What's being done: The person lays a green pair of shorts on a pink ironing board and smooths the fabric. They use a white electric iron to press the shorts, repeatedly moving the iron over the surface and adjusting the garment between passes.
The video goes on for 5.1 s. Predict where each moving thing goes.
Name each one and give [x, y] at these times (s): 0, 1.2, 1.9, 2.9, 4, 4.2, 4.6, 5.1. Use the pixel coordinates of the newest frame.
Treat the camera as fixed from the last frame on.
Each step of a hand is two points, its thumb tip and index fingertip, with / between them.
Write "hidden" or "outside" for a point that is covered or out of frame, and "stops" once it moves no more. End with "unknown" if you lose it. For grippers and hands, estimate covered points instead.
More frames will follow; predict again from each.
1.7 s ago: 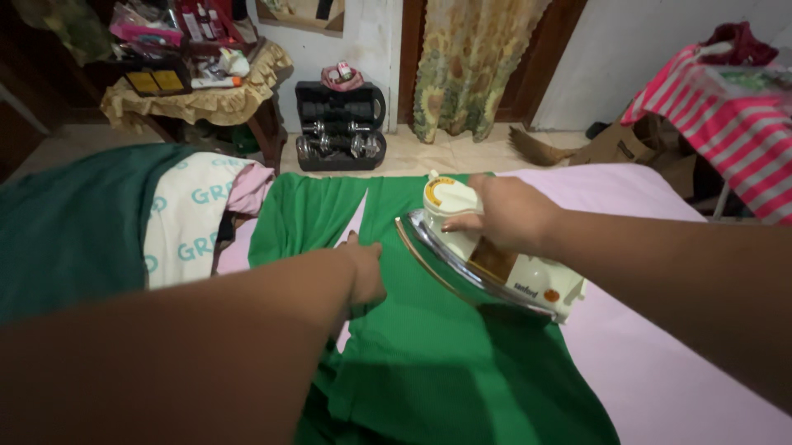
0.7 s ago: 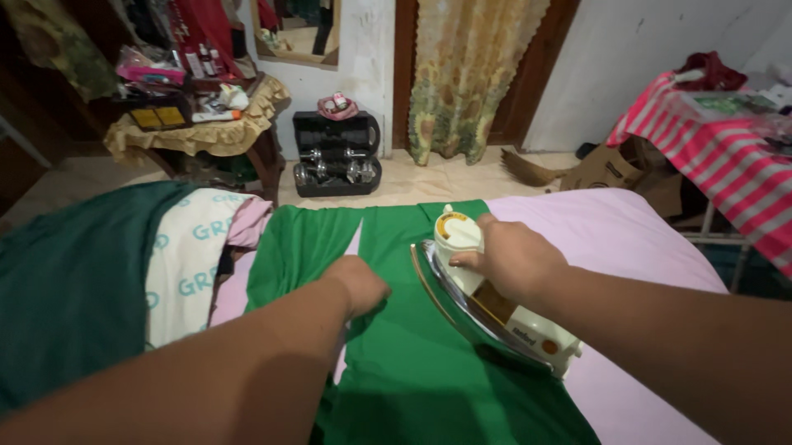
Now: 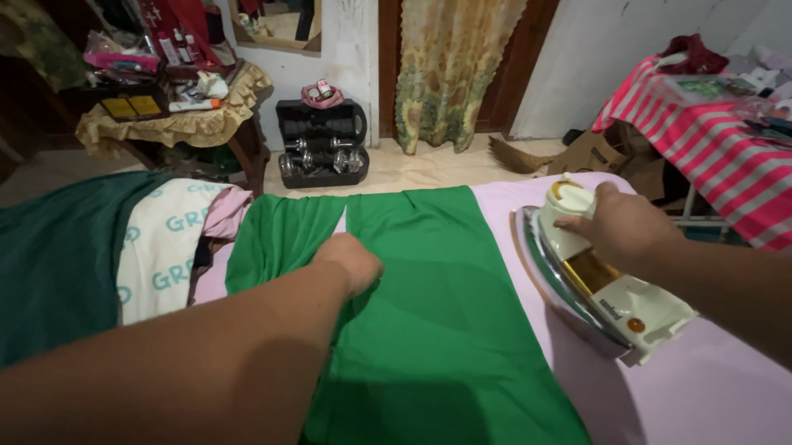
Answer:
white electric iron: [596, 272] [590, 263] [590, 263] [590, 263] [590, 263] [598, 265] [532, 238] [448, 292]
left hand: [374, 268]/[358, 267] [316, 322]/[321, 331] [381, 275]/[372, 280] [374, 259]/[363, 259] [373, 310]/[350, 280] [368, 318]/[350, 283] [355, 304]/[333, 288] [311, 356]/[349, 334]
right hand: [555, 220]/[599, 200] [531, 341]/[531, 343] [475, 286]/[483, 274] [464, 256]/[477, 221] [539, 215]/[599, 194] [551, 223]/[596, 239] [493, 205]/[519, 201] [409, 294]/[416, 261]

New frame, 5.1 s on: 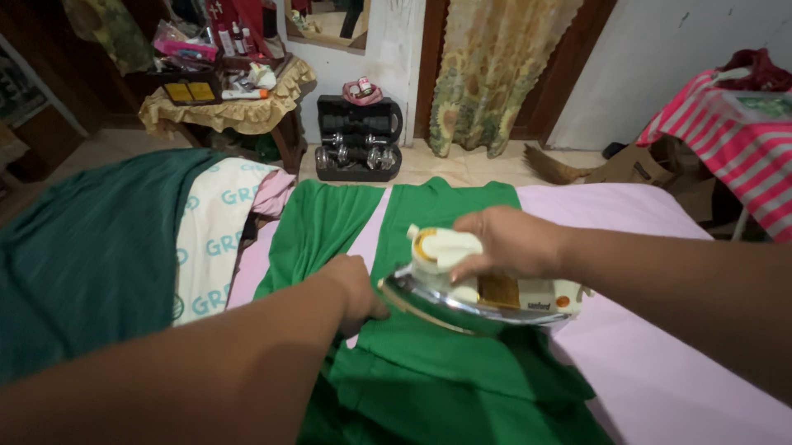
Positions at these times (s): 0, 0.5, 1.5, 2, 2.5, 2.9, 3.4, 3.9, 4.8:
white electric iron: [485, 284] [490, 257] [492, 258] [491, 264] [509, 268] [535, 276] [537, 279] [545, 272] [509, 269]
left hand: [342, 334]/[378, 319] [386, 344]/[363, 270] [393, 317]/[363, 296] [393, 314]/[365, 295] [394, 316]/[366, 294] [396, 315]/[366, 298] [394, 316]/[365, 294] stops
right hand: [445, 283]/[453, 254] [446, 239]/[480, 210] [451, 242]/[476, 203] [455, 262]/[471, 228] [468, 249]/[493, 218] [496, 230]/[538, 229] [501, 232]/[545, 232] [503, 240]/[534, 231] [469, 257]/[487, 220]

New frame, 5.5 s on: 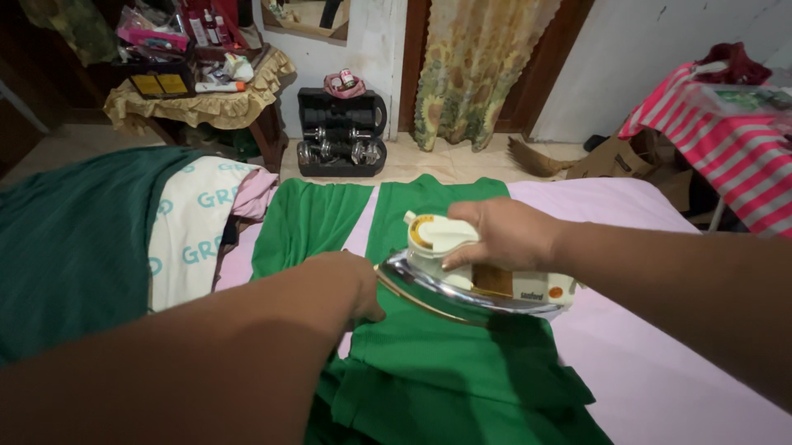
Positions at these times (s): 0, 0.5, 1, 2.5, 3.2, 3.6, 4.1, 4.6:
white electric iron: [480, 269] [491, 271] [489, 271] [528, 282] [630, 283] [641, 267] stops
green shorts: [411, 326] [411, 326] [411, 326] [402, 337] [397, 329] [395, 328] [397, 328] [394, 340]
left hand: [380, 321]/[355, 297] [383, 322]/[356, 297] [379, 322]/[350, 302] [384, 273]/[365, 264] [376, 260]/[359, 260] [372, 256]/[357, 257] [372, 256]/[361, 269] [367, 330]/[343, 322]
right hand: [442, 268]/[454, 231] [449, 257]/[467, 223] [444, 256]/[469, 226] [478, 248]/[514, 222] [589, 243]/[622, 221] [523, 281]/[535, 245] [513, 322]/[525, 332] [525, 376]/[541, 369]

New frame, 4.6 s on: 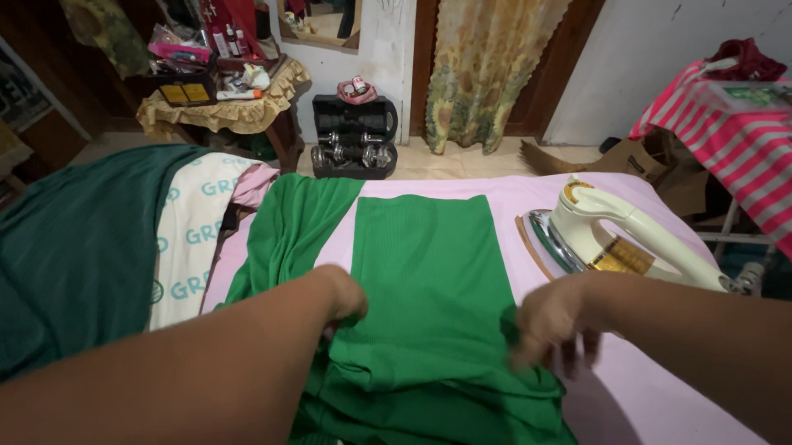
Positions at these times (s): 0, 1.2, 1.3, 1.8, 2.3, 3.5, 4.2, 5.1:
white electric iron: [621, 255] [618, 268] [617, 270] [501, 286] [479, 266] [452, 242] [456, 241] [515, 260]
left hand: [366, 318]/[344, 311] [370, 304]/[372, 276] [370, 304]/[371, 277] [375, 324]/[336, 236] [375, 336]/[336, 269] [372, 326]/[341, 298] stops
right hand: [513, 364]/[531, 360] [567, 233]/[617, 236] [563, 235]/[613, 234] [451, 291]/[483, 253] [431, 257]/[474, 227] [411, 234]/[439, 194] [410, 226]/[442, 184] [472, 234]/[512, 224]

